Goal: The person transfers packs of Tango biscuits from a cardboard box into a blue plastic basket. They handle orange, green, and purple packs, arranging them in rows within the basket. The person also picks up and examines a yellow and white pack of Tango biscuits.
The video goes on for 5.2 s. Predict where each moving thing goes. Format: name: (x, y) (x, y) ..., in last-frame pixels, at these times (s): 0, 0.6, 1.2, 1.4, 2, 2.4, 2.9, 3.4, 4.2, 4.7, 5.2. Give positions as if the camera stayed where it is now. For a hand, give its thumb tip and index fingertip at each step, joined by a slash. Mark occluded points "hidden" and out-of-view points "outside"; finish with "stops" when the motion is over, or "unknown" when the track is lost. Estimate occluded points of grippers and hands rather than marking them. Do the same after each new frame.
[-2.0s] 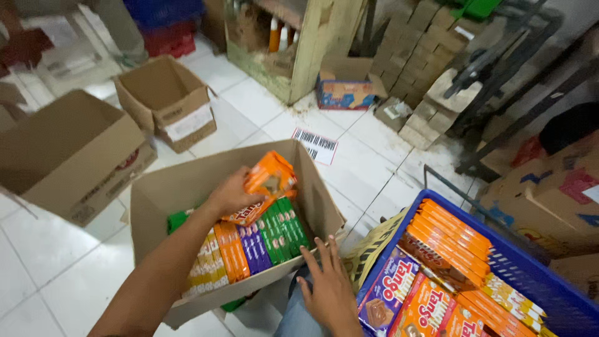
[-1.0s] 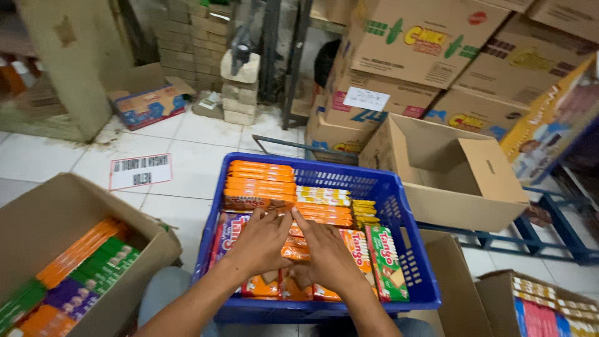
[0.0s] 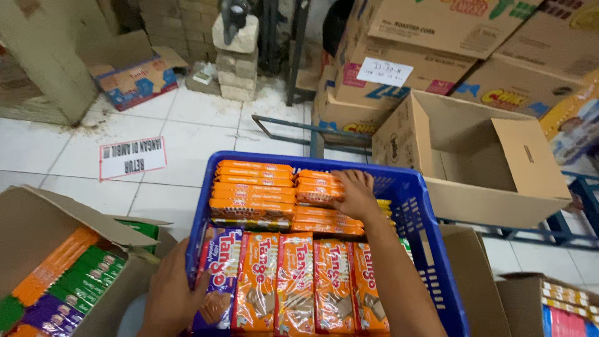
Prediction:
left hand: (207, 278)/(189, 243) (210, 278)/(191, 242) (210, 278)/(195, 241) (210, 278)/(193, 242) (211, 278)/(193, 242) (211, 278)/(193, 242) (211, 281)/(189, 245) (210, 278)/(192, 244) outside outside (50, 289)/(42, 268)
right hand: (333, 208)/(333, 178) (331, 204)/(329, 174) (334, 242)/(319, 212) (335, 230)/(320, 210) (345, 230)/(325, 211) (336, 232)/(337, 240) (321, 242)/(325, 246) (322, 242)/(329, 241) outside outside outside

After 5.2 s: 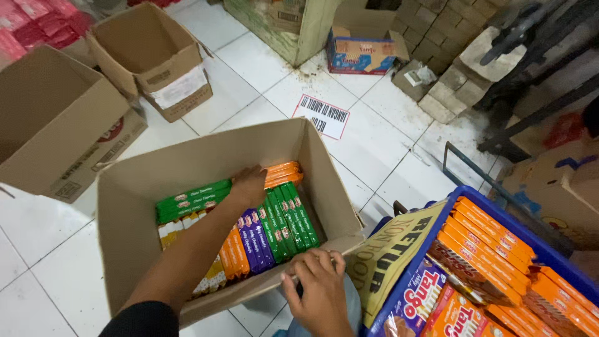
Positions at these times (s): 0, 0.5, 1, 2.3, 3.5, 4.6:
bunch of orange Tango packs: (279, 175) (278, 177) (276, 177) (272, 188) outside (571, 335)
left hand: (264, 199)/(266, 178) (256, 193)/(261, 183) (257, 192)/(254, 183) (249, 190)/(225, 167) (423, 319)/(415, 261) (425, 320)/(418, 266)
right hand: (284, 278)/(293, 283) (287, 277)/(294, 274) (289, 276)/(298, 280) (309, 307)/(315, 293) outside outside/(589, 322)

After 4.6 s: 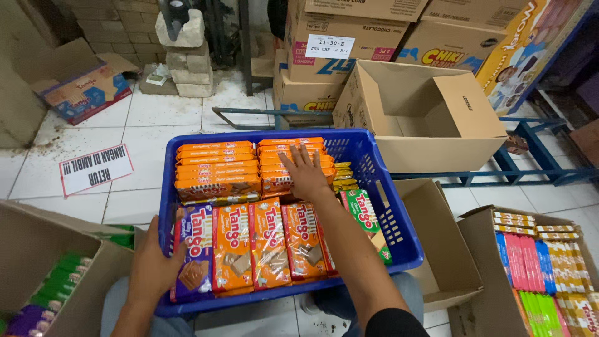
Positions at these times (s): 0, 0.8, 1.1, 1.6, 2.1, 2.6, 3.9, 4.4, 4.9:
bunch of green Tango packs: (69, 271) (69, 271) (69, 271) (69, 271) (80, 274) (104, 269) (261, 250) (372, 186) (362, 140)
left hand: (185, 248)/(157, 220) (160, 332)/(150, 302) outside outside (82, 304)/(97, 268) (99, 281)/(117, 257) (249, 279)/(267, 237) (302, 256)/(291, 208) (297, 268)/(296, 229)
right hand: (298, 190)/(282, 157) outside/(178, 326) outside outside outside (40, 333)/(9, 334) (272, 282)/(268, 228) (367, 214)/(389, 185) (362, 153)/(378, 121)

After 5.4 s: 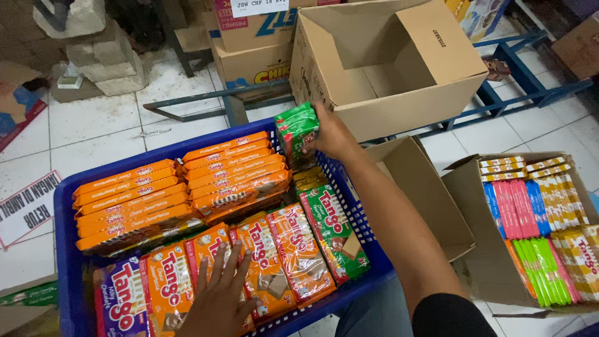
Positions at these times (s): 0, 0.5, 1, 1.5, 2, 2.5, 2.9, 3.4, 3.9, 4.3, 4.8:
left hand: (261, 303)/(251, 257) (261, 304)/(252, 260) (261, 304)/(251, 262) (257, 305)/(252, 265) outside outside outside outside outside outside outside
right hand: (305, 156)/(310, 108) (287, 147)/(308, 111) (293, 144)/(319, 117) (296, 169)/(314, 121) outside outside outside outside outside outside outside

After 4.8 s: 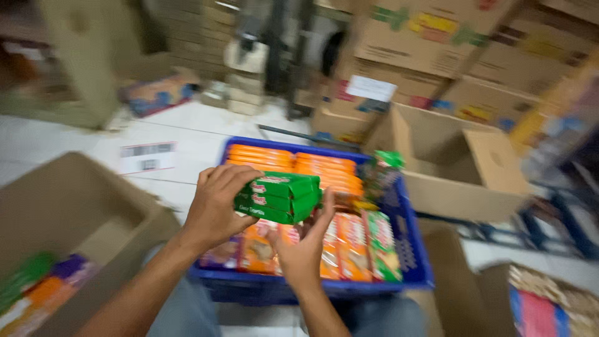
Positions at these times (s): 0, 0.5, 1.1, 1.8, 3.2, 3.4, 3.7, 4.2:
bunch of green Tango packs: (277, 197) (408, 188) (397, 182) (398, 182) (396, 187) stops
left hand: (259, 217)/(262, 178) (379, 265)/(373, 224) (372, 271)/(376, 255) (374, 270)/(377, 254) (373, 275)/(377, 249) (372, 274)/(377, 249) (336, 283)/(340, 261) outside/(164, 323)
right hand: (264, 233)/(327, 195) (402, 196)/(441, 174) (390, 185)/(413, 168) (394, 191)/(421, 169) (379, 227)/(386, 235) (378, 225)/(385, 235) (384, 228)/(396, 229) (345, 220)/(351, 204)

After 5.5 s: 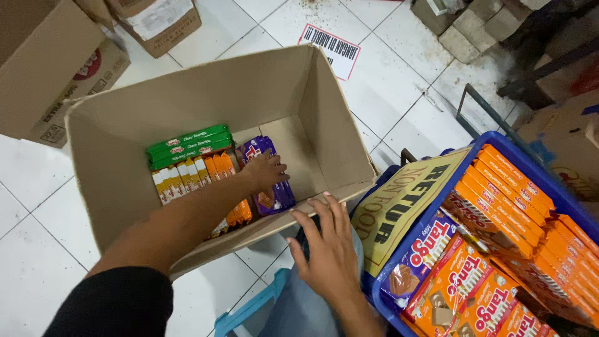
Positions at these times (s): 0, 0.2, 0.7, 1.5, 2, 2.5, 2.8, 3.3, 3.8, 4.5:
bunch of purple Tango packs: (268, 176) (265, 176) (307, 143) (477, 303) (446, 289) (454, 292) (463, 304) (475, 308) (461, 299) (451, 292)
left hand: (270, 202)/(288, 182) (274, 184)/(284, 182) (290, 165)/(296, 128) (472, 311)/(448, 265) (426, 314)/(434, 270) (417, 308)/(438, 275) (432, 335)/(458, 306) outside/(483, 325) (430, 331)/(453, 301) (427, 334)/(436, 282)
right hand: (290, 243)/(294, 217) (292, 241)/(293, 216) (313, 260)/(322, 233) outside/(524, 317) (441, 322)/(471, 296) outside/(485, 310) (449, 336)/(480, 307) (455, 328)/(477, 308) outside/(478, 303) (446, 330)/(468, 299)

